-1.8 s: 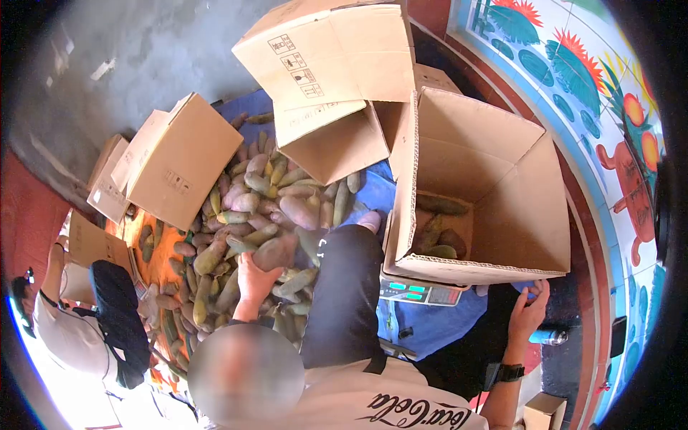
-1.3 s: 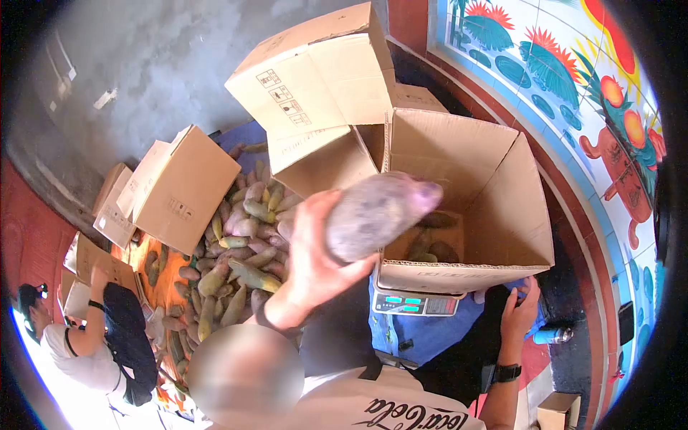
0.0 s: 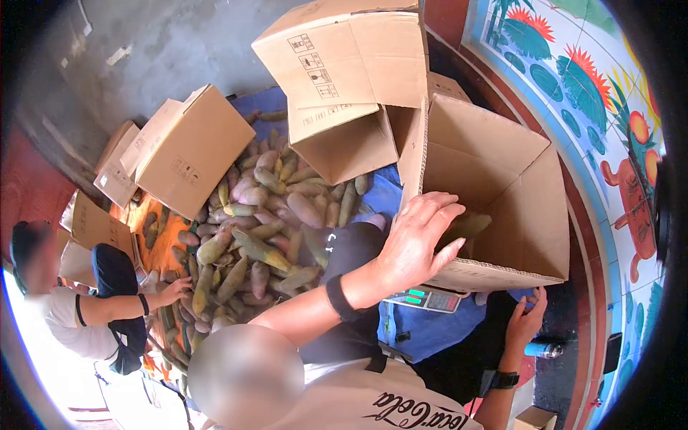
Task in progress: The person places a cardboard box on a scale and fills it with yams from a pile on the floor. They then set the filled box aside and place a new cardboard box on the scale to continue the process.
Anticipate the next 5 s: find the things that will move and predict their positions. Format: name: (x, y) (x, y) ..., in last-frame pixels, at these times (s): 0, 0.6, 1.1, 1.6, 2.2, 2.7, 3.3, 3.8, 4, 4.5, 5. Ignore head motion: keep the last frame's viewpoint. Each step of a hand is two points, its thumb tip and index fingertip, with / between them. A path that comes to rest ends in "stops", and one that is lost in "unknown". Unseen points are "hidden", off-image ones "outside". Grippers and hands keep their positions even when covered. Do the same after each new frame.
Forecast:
long green yam with a yellow end: (259, 249) (259, 249) (259, 249) (259, 249) (251, 206) (256, 169) (408, 163) (459, 239) hidden hidden hidden
left hand: (457, 240)/(458, 208) (286, 223)/(281, 215) (276, 273)/(273, 273) (284, 266)/(280, 270) (278, 258)/(277, 264) (266, 255)/(271, 260) (367, 218)/(376, 209) (462, 246)/(445, 233) (452, 230)/(449, 218) (288, 237)/(289, 233) (269, 302)/(263, 301)

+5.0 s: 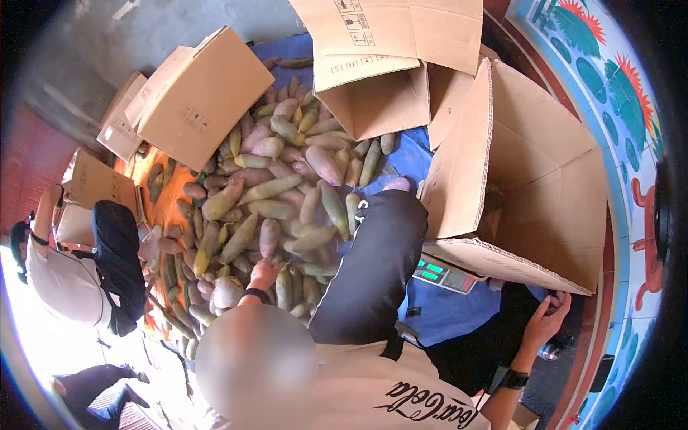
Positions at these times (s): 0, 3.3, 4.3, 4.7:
left hand: (278, 264)/(272, 262) (502, 202)/(518, 155) (372, 174)/(367, 146) (290, 221)/(284, 217)

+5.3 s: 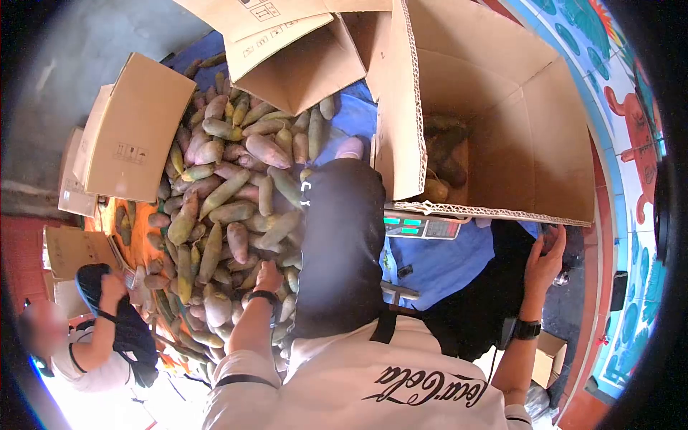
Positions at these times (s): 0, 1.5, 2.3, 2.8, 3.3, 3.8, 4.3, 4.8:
long gray-green yam: hidden (251, 128) (434, 172) (434, 172) (434, 172) (434, 172) (434, 172) hidden
tapered olive-green yam: (281, 228) (281, 228) (281, 228) (281, 228) (281, 228) (291, 231) (282, 219) (288, 121)
left hand: (280, 273)/(274, 264) (205, 174)/(196, 160) (323, 142)/(324, 118) (255, 218)/(251, 215) (275, 250)/(265, 235) (287, 251)/(280, 253) (276, 223)/(271, 228) (240, 159)/(252, 151)

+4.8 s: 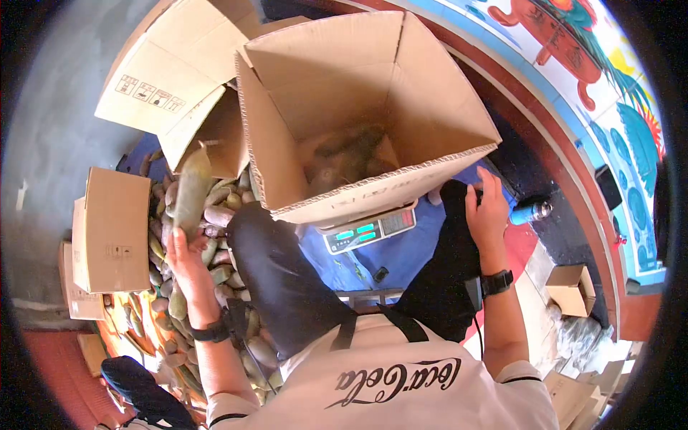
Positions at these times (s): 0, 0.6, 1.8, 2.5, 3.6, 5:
tapered olive-green yam: (192, 193) (293, 177) (339, 185) (339, 185) (339, 185) hidden
round pale brownish yam: (229, 361) (229, 361) (229, 361) (242, 348) (219, 265) (307, 145)
left hand: (174, 229)/(184, 222) (267, 183)/(254, 160) (251, 328)/(247, 329) (276, 353)/(260, 338) (228, 275)/(205, 263) (219, 198)/(222, 178)

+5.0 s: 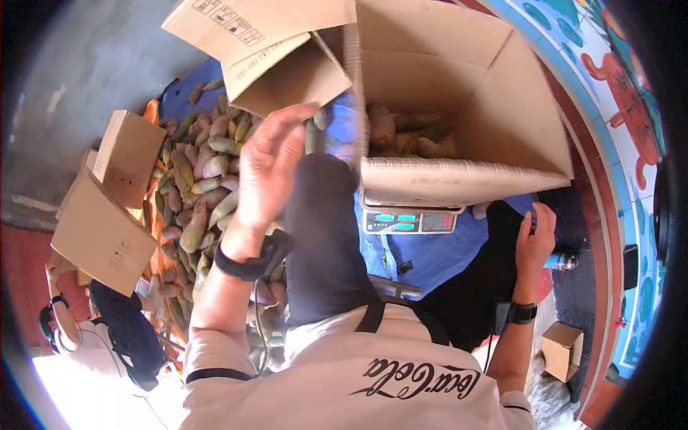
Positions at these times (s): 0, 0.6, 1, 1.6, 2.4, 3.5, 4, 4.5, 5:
plump pinkish-purple yam: hidden (258, 289) (258, 289) (264, 294) (276, 288) (262, 113) (381, 126) (428, 116) (428, 116)
left hand: (300, 135)/(311, 115) (250, 251)/(247, 250) (254, 288)/(242, 278) (259, 293)/(246, 282) (282, 287)/(265, 270) (304, 143)/(232, 89) (421, 138)/(421, 96) (405, 140)/(379, 82) (311, 162)/(298, 120)

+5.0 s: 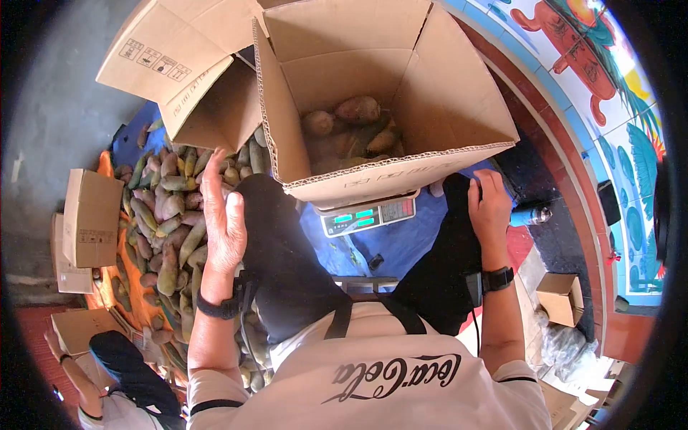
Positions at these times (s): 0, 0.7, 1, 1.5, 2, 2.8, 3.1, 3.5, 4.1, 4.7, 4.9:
large open cardboard box: (374, 102) (374, 102) (374, 102) (374, 102) (374, 102) (375, 87) (373, 99) (445, 120) (554, 276) (536, 335) (549, 336)
left hand: (236, 190)/(219, 152) (285, 215)/(255, 159) (283, 215)/(258, 161) (280, 204)/(263, 159) (243, 177)/(247, 153) (265, 99)/(250, 118) (260, 105)/(252, 118) (306, 90)/(290, 100) (512, 210)/(496, 203) (527, 214)/(515, 215) (434, 182)/(420, 189)
right hand: (475, 182)/(478, 175) (469, 181)/(473, 172) (477, 187)/(481, 177) (515, 194)/(522, 189) (518, 144)/(521, 139) (456, 70)/(466, 79) (474, 92)/(470, 94) (535, 172)/(528, 177) (578, 325)/(575, 331) (566, 344)/(567, 349) (588, 284)/(589, 287)

